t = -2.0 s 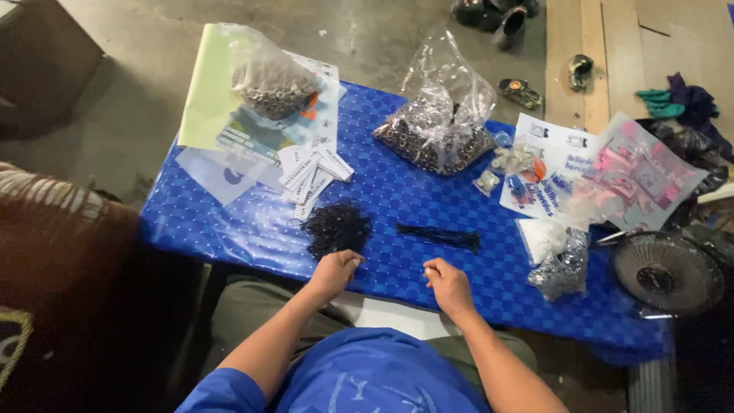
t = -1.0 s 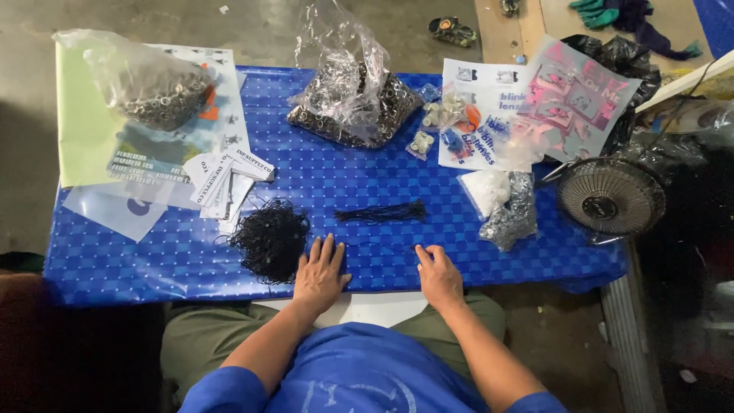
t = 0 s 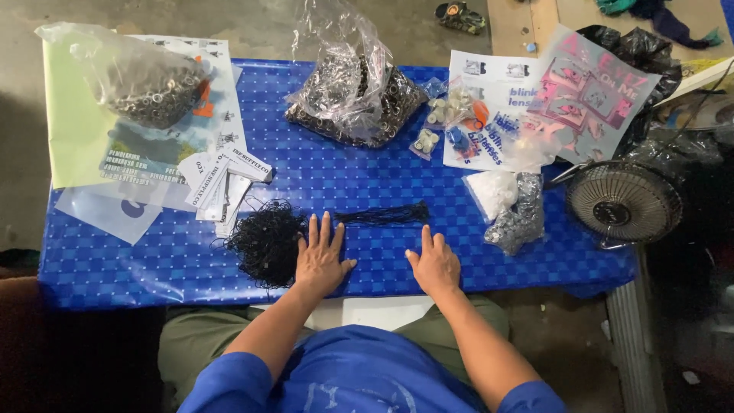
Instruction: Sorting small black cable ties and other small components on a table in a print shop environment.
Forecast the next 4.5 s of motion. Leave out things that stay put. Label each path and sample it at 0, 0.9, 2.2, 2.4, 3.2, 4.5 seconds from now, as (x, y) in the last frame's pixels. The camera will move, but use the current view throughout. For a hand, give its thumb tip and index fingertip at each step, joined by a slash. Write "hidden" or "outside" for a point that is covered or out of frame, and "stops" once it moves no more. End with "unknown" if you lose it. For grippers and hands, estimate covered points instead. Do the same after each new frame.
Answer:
left hand: (355, 262)/(340, 227) (347, 266)/(342, 232) (266, 247)/(265, 238) (279, 240)/(278, 235) (263, 236)/(258, 240) (291, 258)/(283, 264)
right hand: (409, 250)/(427, 230) (409, 259)/(425, 232) (398, 272)/(413, 246) (397, 271)/(412, 245) (329, 278)/(323, 254) (386, 259)/(381, 256)

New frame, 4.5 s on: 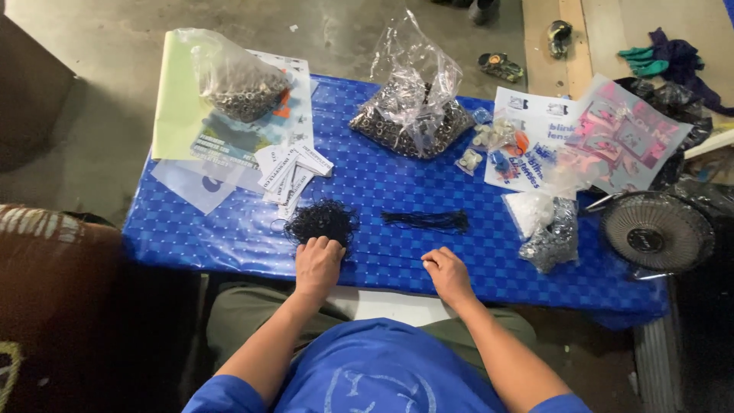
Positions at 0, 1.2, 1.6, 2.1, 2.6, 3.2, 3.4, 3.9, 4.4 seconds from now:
single thin black tie: (384, 258) (418, 257) (422, 254) (424, 243) (423, 232) hidden hidden hidden hidden
left hand: (343, 249)/(336, 253) (385, 277)/(381, 252) (393, 277)/(383, 249) (401, 270)/(386, 239) (403, 258)/(387, 228) (397, 254)/(387, 224) (392, 242)/(386, 224) (394, 229)/(393, 215) (392, 227)/(391, 212)
right hand: (427, 263)/(423, 261) (447, 284)/(453, 265) (448, 280)/(460, 262) (451, 268)/(463, 251) (450, 258)/(464, 240) (456, 256)/(470, 237) (462, 243)/(472, 222) (454, 232)/(451, 215) (461, 229)/(471, 210)

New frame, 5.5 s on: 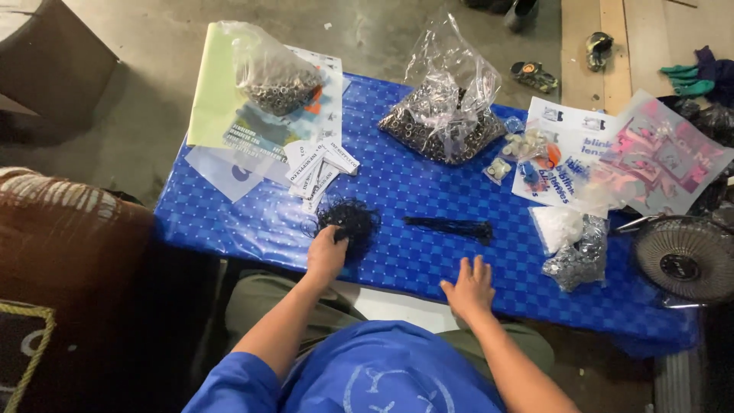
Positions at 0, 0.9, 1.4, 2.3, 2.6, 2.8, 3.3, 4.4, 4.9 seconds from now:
single thin black tie: hidden (370, 242) (377, 243) (401, 235) (413, 233) (424, 243) (434, 276) (441, 260) (445, 242)
left hand: (346, 238)/(341, 232) (337, 236)/(335, 232) (380, 250)/(379, 237) (374, 244)/(375, 244) (367, 232)/(366, 235) (380, 240)/(378, 243) (393, 268)/(390, 268) (411, 277)/(404, 250) (416, 257)/(405, 232)
right hand: (443, 282)/(465, 262) (380, 242)/(379, 241) (381, 244)/(376, 240) (427, 234)/(423, 231) (459, 237)/(455, 234) (469, 248)/(467, 246) (476, 284)/(473, 282) (465, 286)/(477, 270) (467, 270)/(484, 252)

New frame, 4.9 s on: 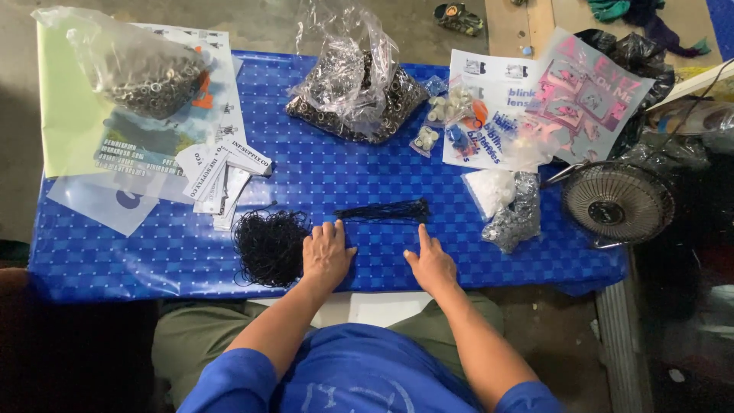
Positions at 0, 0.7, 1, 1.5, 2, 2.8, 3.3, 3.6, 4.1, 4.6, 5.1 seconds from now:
left hand: (354, 249)/(338, 224) (350, 247)/(337, 217) (341, 253)/(344, 229) (291, 252)/(289, 248) (269, 243)/(271, 231) (270, 252)/(267, 243) (265, 255)/(270, 242) (267, 253)/(269, 241) (265, 254)/(247, 246) (311, 265)/(306, 240) (285, 251)/(279, 254)
right hand: (408, 251)/(424, 227) (405, 252)/(422, 223) (406, 260)/(426, 230) (405, 264)/(421, 239) (405, 268)/(421, 245) (403, 268)/(417, 246) (300, 262)/(297, 250) (287, 264)/(288, 253) (317, 257)/(320, 252) (309, 252)/(307, 241) (335, 245)/(332, 241)

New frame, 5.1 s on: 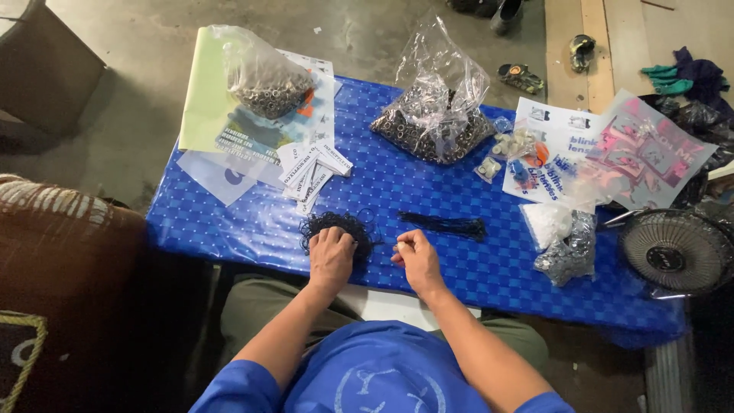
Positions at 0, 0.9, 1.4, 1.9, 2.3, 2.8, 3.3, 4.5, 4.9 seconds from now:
single thin black tie: (381, 243) (374, 253) (380, 253) (378, 252) (382, 247) (386, 255) (415, 257) (437, 253) (437, 242)
left hand: (355, 244)/(348, 246) (343, 256)/(341, 238) (375, 255)/(373, 255) (364, 255)/(363, 252) (355, 249)/(355, 244) (376, 262)/(376, 261) (377, 254)/(376, 255) (408, 273)/(401, 246) (418, 262)/(401, 233)
right hand: (402, 245)/(399, 241) (387, 254)/(388, 249) (386, 258)/(387, 253) (395, 253)/(388, 249) (402, 248)/(400, 243) (396, 251)/(393, 245) (452, 262)/(452, 257) (469, 282)/(477, 264) (468, 270)/(478, 252)

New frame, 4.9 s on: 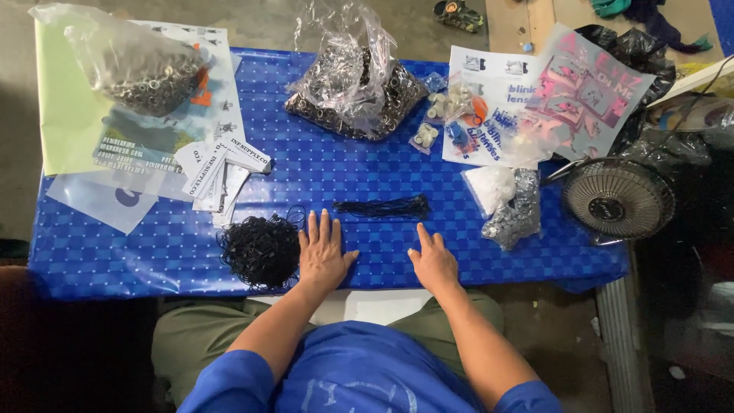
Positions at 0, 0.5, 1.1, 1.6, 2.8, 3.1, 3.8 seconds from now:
tangled pile of black ties: (262, 250) (262, 250) (262, 250) (262, 250) (258, 237) (272, 235) (271, 245)
left hand: (357, 252)/(336, 222) (363, 248)/(340, 217) (352, 247)/(335, 213) (352, 226)/(350, 196) (292, 260)/(258, 226) (274, 247)/(267, 229) (266, 249)/(263, 233)
right hand: (413, 248)/(422, 226) (411, 245)/(424, 220) (416, 244)/(428, 220) (411, 221)/(408, 185) (372, 255)/(375, 239) (327, 265)/(322, 246) (287, 237)/(285, 227)

